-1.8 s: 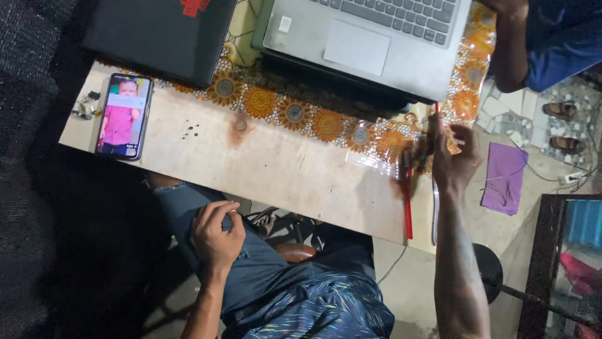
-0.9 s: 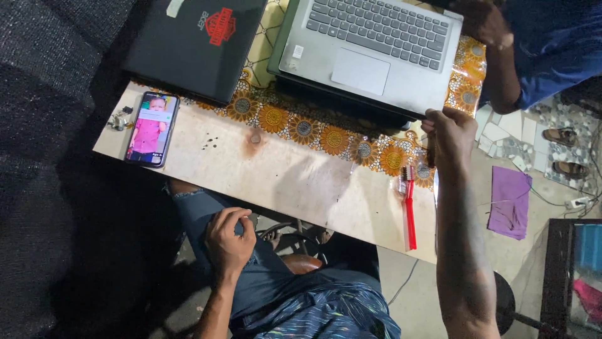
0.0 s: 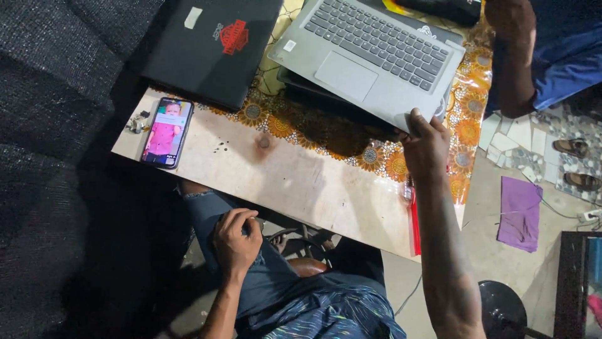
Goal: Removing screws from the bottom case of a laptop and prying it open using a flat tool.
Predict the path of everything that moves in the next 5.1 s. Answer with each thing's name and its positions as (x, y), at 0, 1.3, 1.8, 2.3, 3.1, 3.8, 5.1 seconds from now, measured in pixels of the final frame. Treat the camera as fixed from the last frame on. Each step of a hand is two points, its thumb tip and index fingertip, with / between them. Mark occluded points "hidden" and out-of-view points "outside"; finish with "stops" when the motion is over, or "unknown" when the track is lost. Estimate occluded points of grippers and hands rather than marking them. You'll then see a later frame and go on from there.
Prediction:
silver laptop: (367, 58) (323, 152) (311, 186) (314, 201) (317, 192) (318, 186) (322, 182)
left hand: (247, 219)/(258, 217) (313, 225)/(301, 222) (295, 213)/(287, 201) (302, 226)/(298, 215) (299, 227)/(297, 218) (306, 218)/(305, 221) (295, 135)/(285, 117)
right hand: (412, 110)/(413, 109) (381, 217)/(379, 188) (380, 236)/(384, 224) (379, 237)/(385, 221) (352, 259)/(385, 222) (360, 254)/(376, 226) (364, 247)/(378, 224)

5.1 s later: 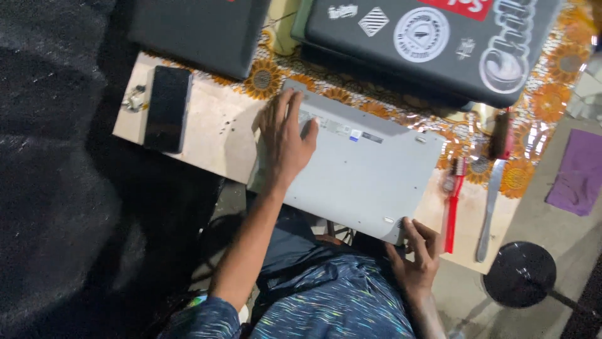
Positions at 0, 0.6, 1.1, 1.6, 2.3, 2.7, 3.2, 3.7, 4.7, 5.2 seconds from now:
metal table knife: (490, 209) (490, 209) (490, 209) (490, 209) (490, 209) (490, 209) (490, 209) (495, 206) (419, 187) (417, 184)
left hand: (314, 118)/(301, 94) (322, 110)/(314, 93) (319, 110)/(309, 98) (315, 112)/(305, 105) (303, 102)/(302, 93) (304, 106)/(306, 100) (309, 98)/(306, 103) (207, 183)/(202, 185) (449, 167)/(425, 124) (435, 153)/(423, 129)
right hand: (389, 242)/(408, 222) (388, 244)/(406, 220) (394, 246)/(411, 221) (395, 245)/(409, 222) (397, 244)/(410, 221) (399, 247)/(411, 220) (441, 236)/(447, 223) (495, 219)/(512, 211) (423, 200)/(432, 178) (420, 192)/(426, 172)

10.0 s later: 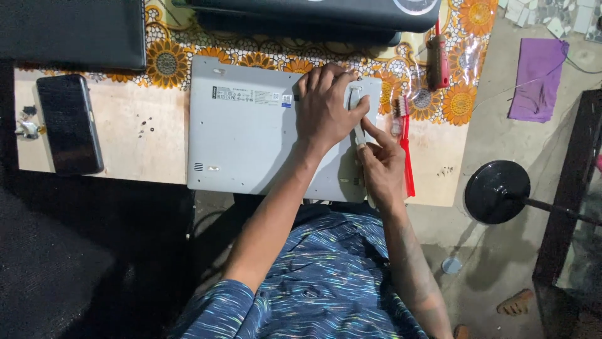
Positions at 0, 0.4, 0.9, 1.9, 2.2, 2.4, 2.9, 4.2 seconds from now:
left hand: (366, 100)/(353, 81) (366, 99)/(355, 80) (365, 98)/(355, 78) (363, 104)/(356, 79) (364, 103)/(356, 77) (362, 100)/(355, 79) (359, 100)/(355, 80) (354, 96)/(355, 78)

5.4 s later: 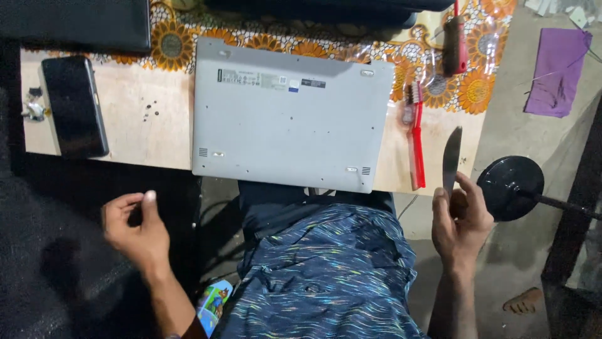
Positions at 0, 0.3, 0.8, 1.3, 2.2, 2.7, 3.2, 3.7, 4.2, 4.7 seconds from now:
silver laptop: (292, 117) (292, 117) (292, 117) (292, 117) (292, 114) (291, 116) (292, 130) stops
metal table knife: (450, 179) (458, 170) (443, 149) (431, 140) (435, 150) (435, 150) (435, 150) (435, 148) (437, 153) (437, 153)
red-handled screwdriver: (455, 41) (455, 41) (455, 41) (455, 41) (455, 41) (455, 41) (455, 41) (455, 41) (455, 41) (523, 55)
left hand: (148, 193)/(140, 199) (198, 170)/(205, 165) (259, 201)/(261, 195) (306, 217)/(318, 206) (193, 171)/(183, 169) (203, 175)/(192, 172) (209, 184)/(199, 181) (208, 188)/(195, 185) (211, 187)/(194, 183) (287, 156)/(286, 155)
right hand: (443, 189)/(453, 178) (451, 185)/(462, 167) (442, 163)/(447, 150) (438, 155)/(440, 141) (408, 171)/(413, 177) (363, 188)/(370, 186) (367, 206)/(379, 183) (439, 165)/(440, 158) (453, 76)/(480, 50) (530, 69)/(570, 61)

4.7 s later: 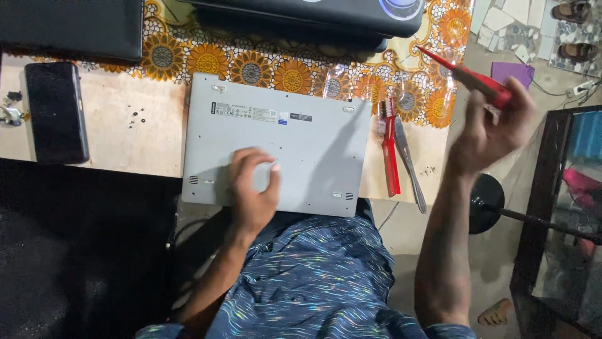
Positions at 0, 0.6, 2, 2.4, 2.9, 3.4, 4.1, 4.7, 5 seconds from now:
red-handled screwdriver: (473, 80) (430, 106) (411, 75) (407, 83) (400, 83) (410, 78) (416, 81) (406, 78) (394, 76)
left hand: (273, 163)/(273, 162) (365, 122)/(364, 100) (364, 122)/(361, 100) (363, 118)/(361, 98) (360, 104)/(362, 106) (359, 108)/(358, 107) (360, 106)/(362, 104) (362, 105)/(378, 86) (379, 99)/(386, 83)
right hand: (479, 90)/(507, 83) (448, 109)/(478, 91) (405, 63)/(432, 46) (414, 88)/(404, 69) (367, 89)/(381, 78) (365, 97)/(375, 89) (371, 97)/(385, 77) (408, 73)/(405, 71) (399, 81)/(405, 71)

